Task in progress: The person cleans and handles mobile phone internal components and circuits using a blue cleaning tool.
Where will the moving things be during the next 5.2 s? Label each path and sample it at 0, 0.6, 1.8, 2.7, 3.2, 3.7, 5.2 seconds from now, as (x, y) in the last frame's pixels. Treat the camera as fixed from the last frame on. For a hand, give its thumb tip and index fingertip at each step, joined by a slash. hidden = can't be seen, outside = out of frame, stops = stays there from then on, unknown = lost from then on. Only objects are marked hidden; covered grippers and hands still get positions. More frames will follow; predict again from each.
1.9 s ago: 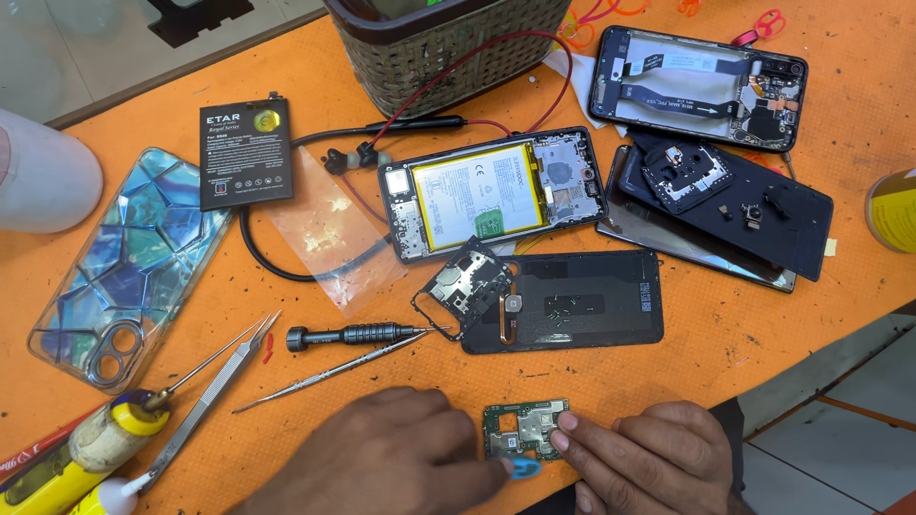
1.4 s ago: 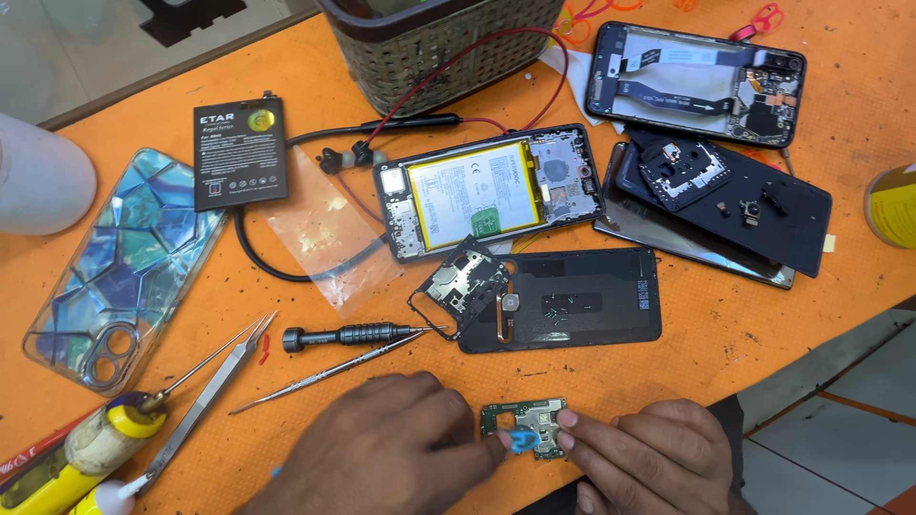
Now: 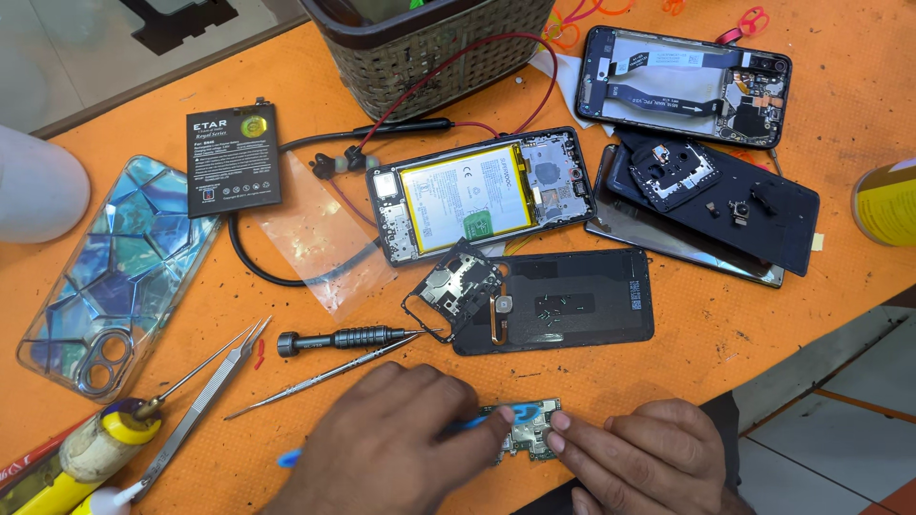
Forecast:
blue cleaning toothbrush: (475, 422) (460, 429) (483, 429) (485, 416) (515, 425) (497, 414) (476, 429)
left hand: (467, 445)/(478, 424) (443, 458)/(463, 431) (439, 479)/(447, 457) (470, 469)/(517, 423) (496, 472)/(536, 424) (495, 463)/(536, 419) (476, 490)/(511, 456)
right hand: (569, 472)/(560, 432) (568, 466)/(558, 431) (571, 464)/(559, 432) (566, 474)/(560, 445) (570, 482)/(572, 454) (568, 485)/(572, 456) (573, 471)/(581, 447)

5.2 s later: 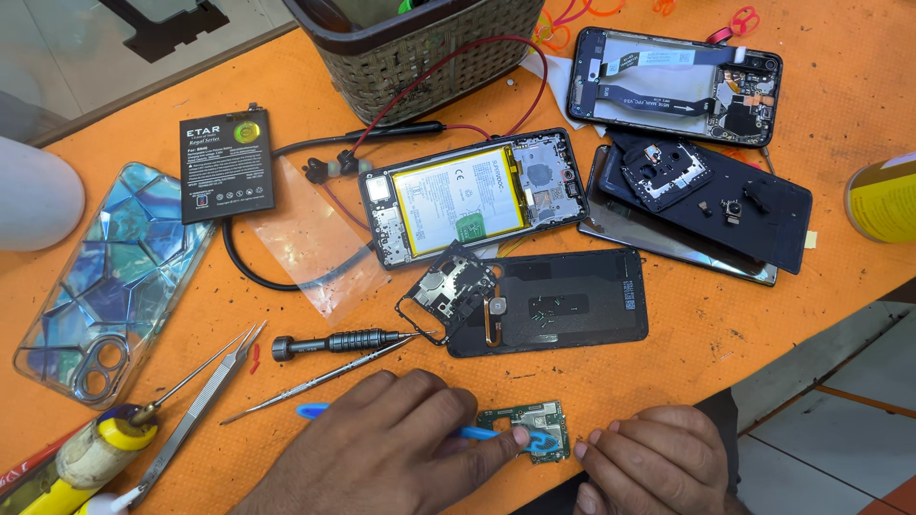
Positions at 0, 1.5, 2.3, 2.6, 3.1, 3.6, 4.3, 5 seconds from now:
blue cleaning toothbrush: (472, 433) (454, 451) (458, 472) (453, 468) (449, 465) (449, 467) (460, 454) (453, 417)
left hand: (473, 495)/(507, 460) (459, 500)/(482, 467) (451, 507)/(499, 468) (447, 505)/(490, 462) (442, 506)/(497, 458) (441, 507)/(494, 467) (445, 493)/(495, 450) (461, 454)/(512, 404)

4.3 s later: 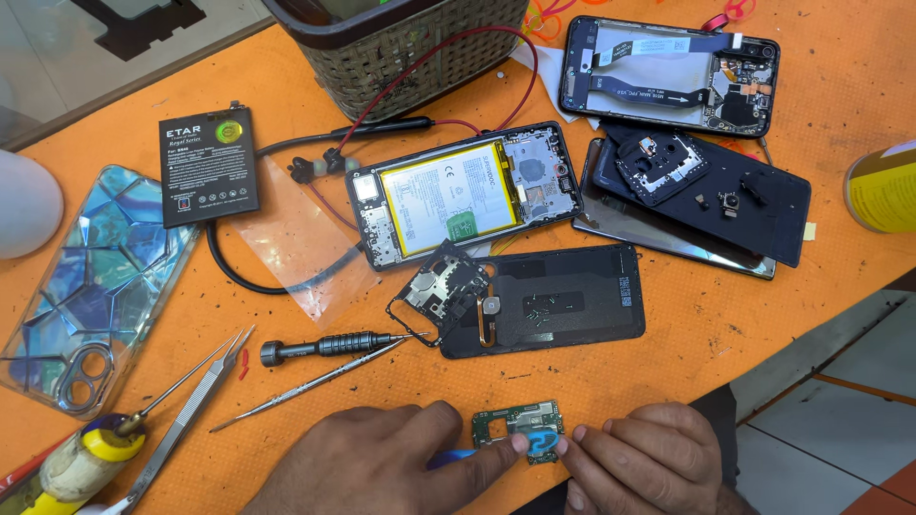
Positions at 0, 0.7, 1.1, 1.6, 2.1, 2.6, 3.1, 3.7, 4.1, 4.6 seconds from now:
blue cleaning toothbrush: (455, 455) (448, 418) (494, 421) (499, 423) (494, 430) (485, 435) (489, 438) (454, 406) (500, 445) (496, 439)
left hand: (440, 495)/(491, 450) (456, 456)/(508, 404) (472, 468)/(519, 417) (474, 469)/(519, 412) (476, 472)/(503, 430) (460, 472)/(495, 429) (461, 478)/(499, 430) (459, 474)/(494, 429) (471, 481)/(516, 437) (473, 479)/(517, 438)

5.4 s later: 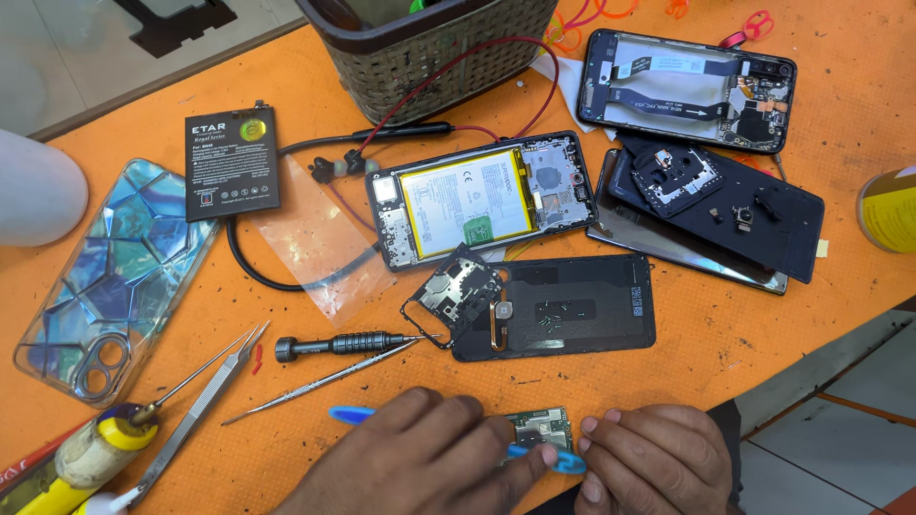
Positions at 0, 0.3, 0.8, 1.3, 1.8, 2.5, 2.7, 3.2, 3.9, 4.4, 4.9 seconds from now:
blue cleaning toothbrush: (514, 451) (501, 442) (510, 453) (513, 455) (509, 447) (485, 423) (484, 425) (485, 426) (506, 447) (496, 433) (477, 420)
left hand: (484, 487)/(530, 446) (485, 485)/(519, 444) (478, 487)/(518, 443) (481, 481)/(521, 446) (475, 481)/(523, 440) (474, 485)/(514, 438) (474, 478)/(515, 436) (474, 480)/(518, 434) (480, 483)/(510, 444) (481, 472)/(512, 441) (474, 457)/(501, 422)
right hand: (586, 455)/(581, 445) (587, 453)/(583, 446) (582, 455)/(579, 446) (582, 453)/(580, 446) (582, 452)/(580, 446) (585, 452)/(581, 445) (583, 453)/(580, 447) (585, 453)/(580, 446) (584, 452)/(580, 445) (555, 476)/(584, 399) (527, 465)/(562, 403)

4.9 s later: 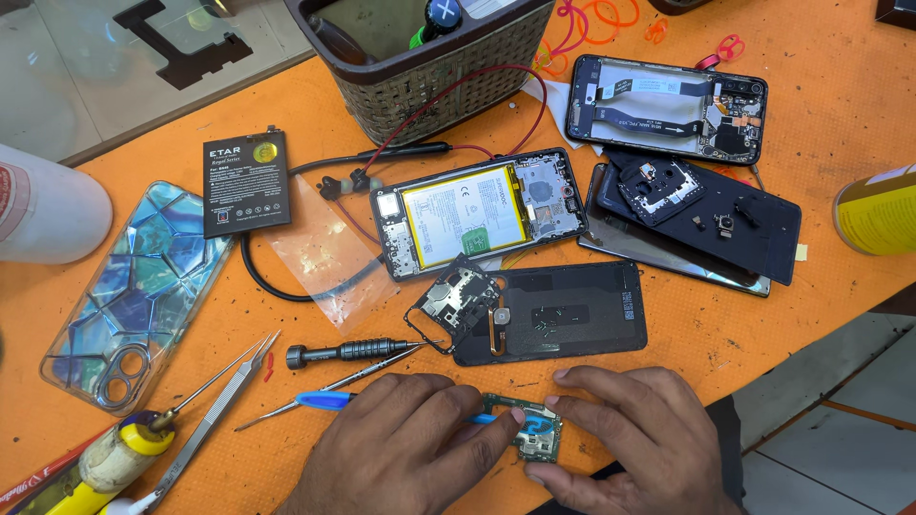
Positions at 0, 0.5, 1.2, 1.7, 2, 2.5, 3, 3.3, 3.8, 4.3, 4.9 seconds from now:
blue cleaning toothbrush: (479, 419) (495, 430) (488, 411) (504, 427) (514, 423) (414, 400) (415, 400) (399, 397) (394, 397) (467, 416) (486, 431)
left hand: (477, 454)/(501, 421) (487, 468)/(513, 426) (480, 469)/(509, 436) (498, 473)/(514, 451) (503, 467)/(515, 442) (505, 461)/(513, 442) (505, 455)/(514, 441) (508, 454)/(515, 442) (495, 458)/(499, 441) (447, 463)/(470, 440) (456, 463)/(472, 437)
right hand: (528, 464)/(560, 403) (526, 455)/(555, 400) (527, 453)/(551, 402) (540, 448)/(555, 423) (541, 449)/(556, 416) (562, 467)/(568, 451) (568, 462)/(572, 454) (572, 456)/(572, 451) (572, 453)/(571, 451) (569, 453)/(568, 451) (562, 461)/(553, 442)

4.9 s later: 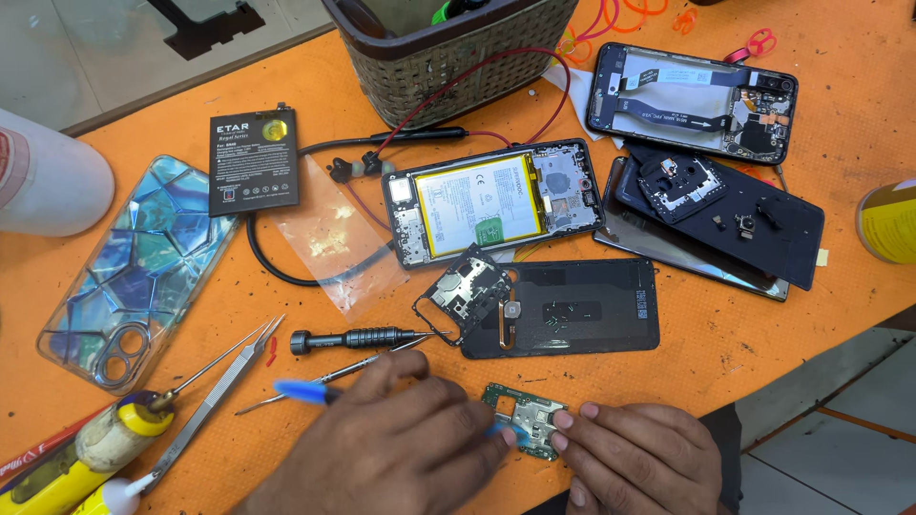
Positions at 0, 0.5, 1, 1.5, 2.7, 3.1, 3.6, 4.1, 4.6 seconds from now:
blue cleaning toothbrush: (495, 428) (487, 424) (478, 417) (473, 416) (448, 432) (448, 431) (462, 421) (458, 429) (455, 395)
small green phone circuit board: (522, 421) (523, 420) (524, 419) (525, 420) (544, 423) (544, 423) (544, 423) (540, 422) (520, 394)
left hand: (464, 459)/(481, 432) (461, 463)/(481, 434) (463, 460)/(481, 430) (463, 468)/(480, 436) (458, 465)/(490, 440) (465, 466)/(495, 438) (465, 458)/(502, 431) (462, 467)/(500, 426) (481, 427)/(475, 412)
right hand: (571, 460)/(562, 440) (573, 460)/(564, 440) (572, 460)/(566, 442) (570, 456)/(563, 441) (601, 383)/(593, 358) (596, 378)/(589, 358) (670, 499)/(661, 497) (573, 492)/(578, 402) (550, 448)/(561, 384)

